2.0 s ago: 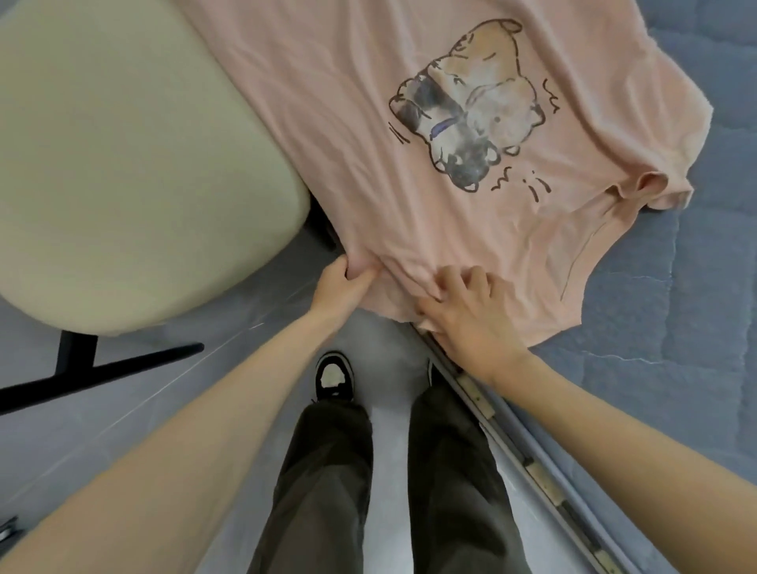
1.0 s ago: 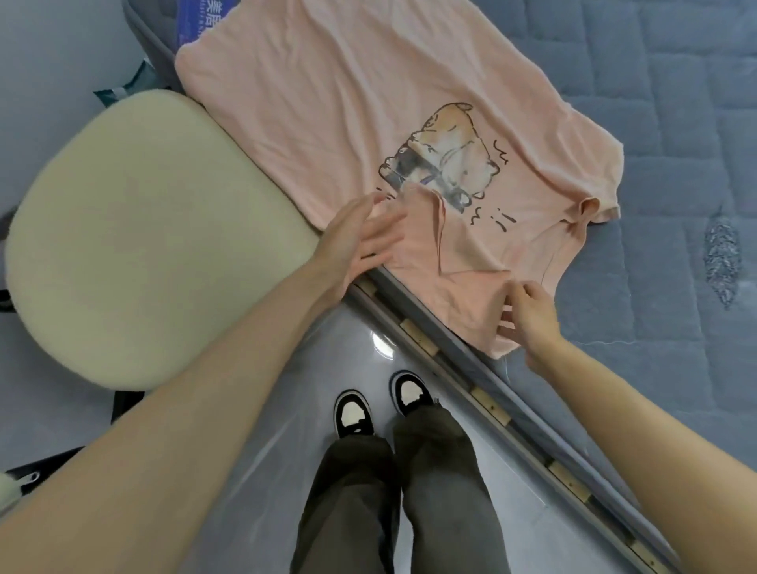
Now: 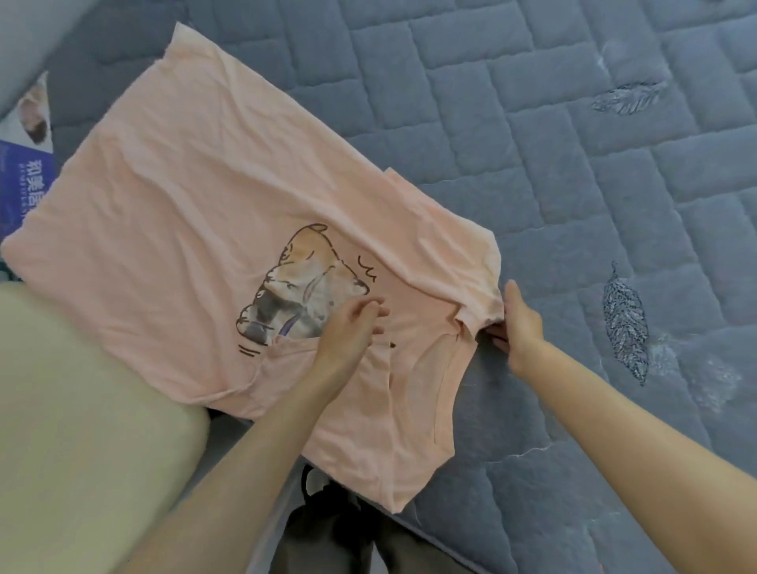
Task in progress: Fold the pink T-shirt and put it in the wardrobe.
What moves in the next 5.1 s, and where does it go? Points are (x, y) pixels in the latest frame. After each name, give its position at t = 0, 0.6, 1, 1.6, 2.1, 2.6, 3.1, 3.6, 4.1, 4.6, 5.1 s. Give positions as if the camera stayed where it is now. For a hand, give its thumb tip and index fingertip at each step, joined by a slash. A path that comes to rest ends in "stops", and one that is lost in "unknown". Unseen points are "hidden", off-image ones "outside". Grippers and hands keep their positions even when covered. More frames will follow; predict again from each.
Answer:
pink T-shirt: (260, 260) (288, 224) (288, 229) (309, 201) (259, 227) (250, 248) (267, 283) (267, 287) (284, 287) (219, 263) (243, 254)
left hand: (372, 301)/(384, 296) (401, 181)/(398, 163) (401, 179)/(399, 176) (413, 122)/(421, 117) (327, 228)/(338, 222) (399, 360)/(382, 328) (422, 475)/(385, 408) (370, 433)/(376, 445) (398, 455)/(409, 424) (175, 369)/(159, 334) (343, 405)/(293, 345)
right hand: (503, 283)/(487, 303) (485, 271)/(471, 280) (466, 231)/(465, 236) (524, 102)/(522, 115) (422, 283)/(411, 285) (456, 270)/(494, 253) (449, 285)/(516, 266) (470, 272)/(481, 287) (535, 275)/(539, 281) (329, 161)/(341, 162) (396, 241)/(412, 206)

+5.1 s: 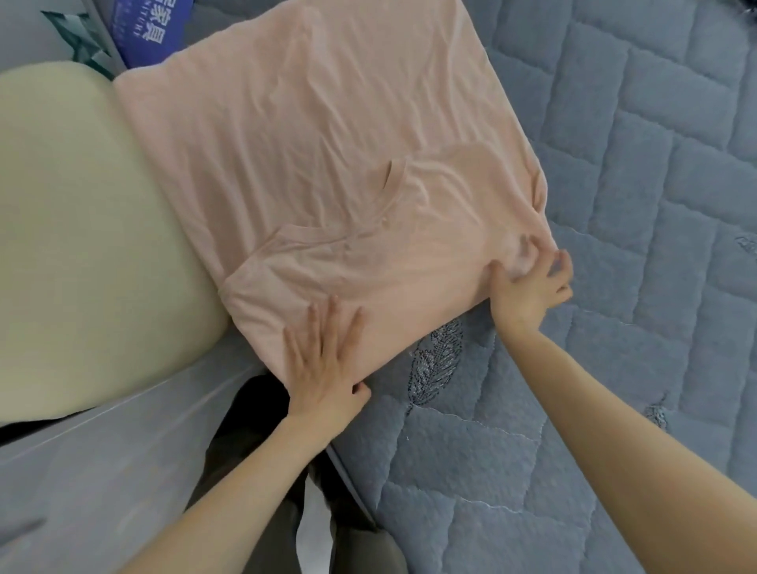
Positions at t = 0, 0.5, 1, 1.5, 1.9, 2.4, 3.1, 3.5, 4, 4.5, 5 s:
pink T-shirt: (349, 189) (361, 197) (451, 300) (395, 237) (385, 213) (393, 222) (403, 222) (399, 224) (347, 131) outside (314, 151)
left hand: (362, 382)/(353, 307) (336, 387)/(389, 328) (437, 462)/(492, 435) (285, 252)/(307, 242) (264, 212)/(260, 194) (392, 175)/(411, 132) (414, 135)/(384, 141) (444, 136)/(427, 138) (327, 7)/outside unknown
right hand: (498, 263)/(532, 238) (549, 274)/(557, 268) (671, 383)/(701, 338) (570, 119)/(592, 111) (432, 116)/(448, 91) (509, 125)/(508, 125) (480, 226)/(507, 241) (498, 211)/(509, 212) (471, 127)/(484, 98) outside (435, 265)/(445, 244)

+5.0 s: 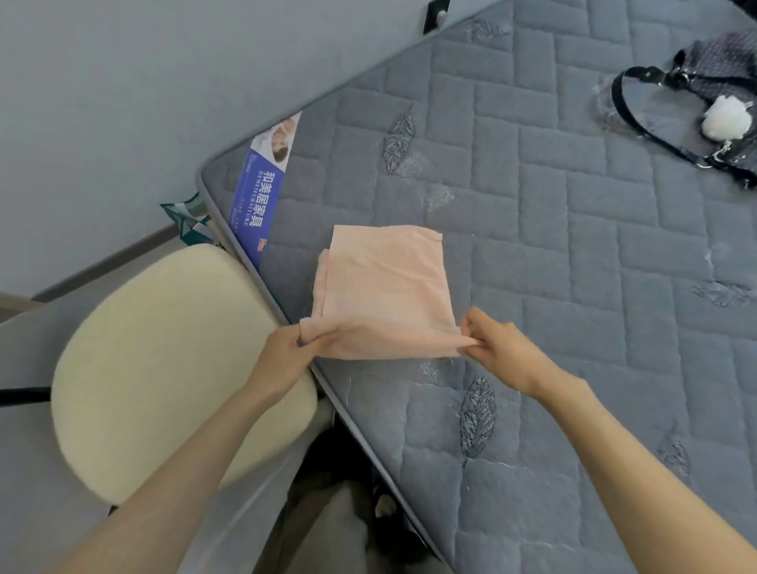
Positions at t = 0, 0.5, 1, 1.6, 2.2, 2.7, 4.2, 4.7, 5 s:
pink T-shirt: (384, 296) (381, 311) (380, 312) (381, 310) (329, 375) outside hidden hidden hidden
left hand: (337, 336)/(341, 322) (323, 281)/(312, 261) (355, 290)/(344, 264) (349, 282)/(324, 267) (252, 377)/(214, 352) outside unknown
right hand: (465, 351)/(470, 338) (442, 276)/(459, 260) (394, 305)/(405, 276) (400, 283)/(432, 259) (357, 338)/(376, 286) outside unknown

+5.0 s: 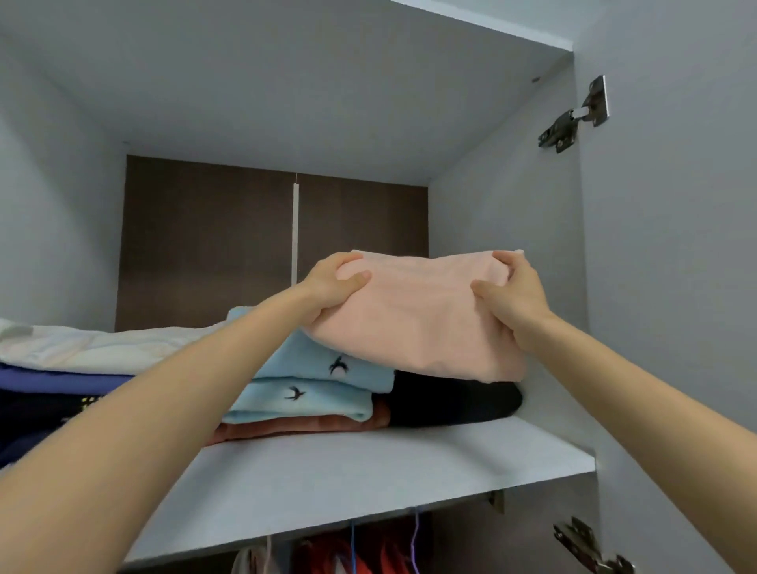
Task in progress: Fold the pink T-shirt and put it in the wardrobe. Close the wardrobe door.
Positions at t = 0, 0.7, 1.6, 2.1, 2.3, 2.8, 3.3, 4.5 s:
pink T-shirt: (423, 314) (445, 358) (448, 366) (455, 363) stops
left hand: (369, 268)/(361, 252) (425, 318)/(439, 308) (441, 329)/(441, 314) (428, 336)/(433, 317) (416, 410)/(419, 374) unknown
right hand: (477, 279)/(493, 248) (468, 357)/(476, 341) (477, 345)/(475, 329) (498, 368)/(487, 352) (516, 441)/(494, 408) unknown

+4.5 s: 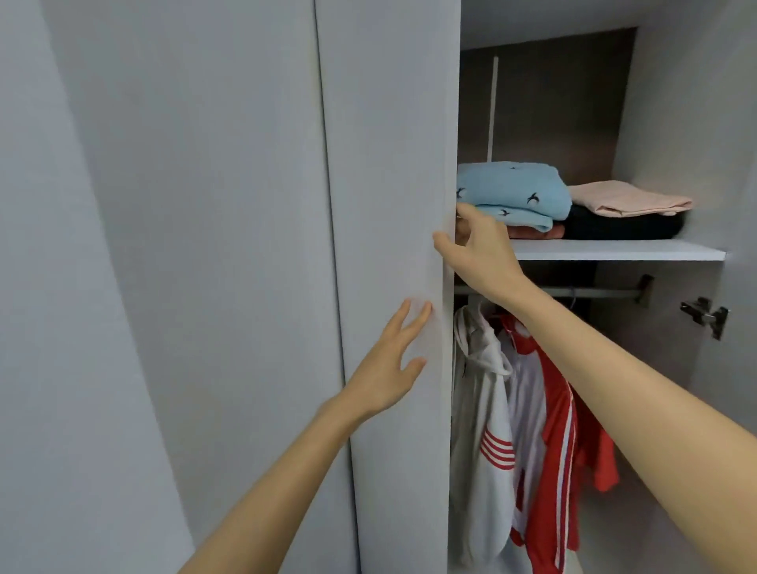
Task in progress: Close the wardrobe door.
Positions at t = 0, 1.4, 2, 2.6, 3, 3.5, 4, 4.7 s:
plain white wardrobe door: (393, 278) (410, 249) (423, 261) stops
white wardrobe door with black handle: (733, 343) (733, 343) (733, 343) (733, 343) outside outside (650, 289) (632, 258)
left hand: (424, 354)/(430, 300) (487, 291)/(476, 245) (542, 279)/(540, 255) outside outside outside (712, 361)/(675, 329) (537, 293)/(506, 248)
right hand: (435, 231)/(430, 211) (520, 213)/(521, 199) (618, 233)/(611, 221) outside outside outside (735, 280)/(718, 246) (579, 272)/(548, 234)

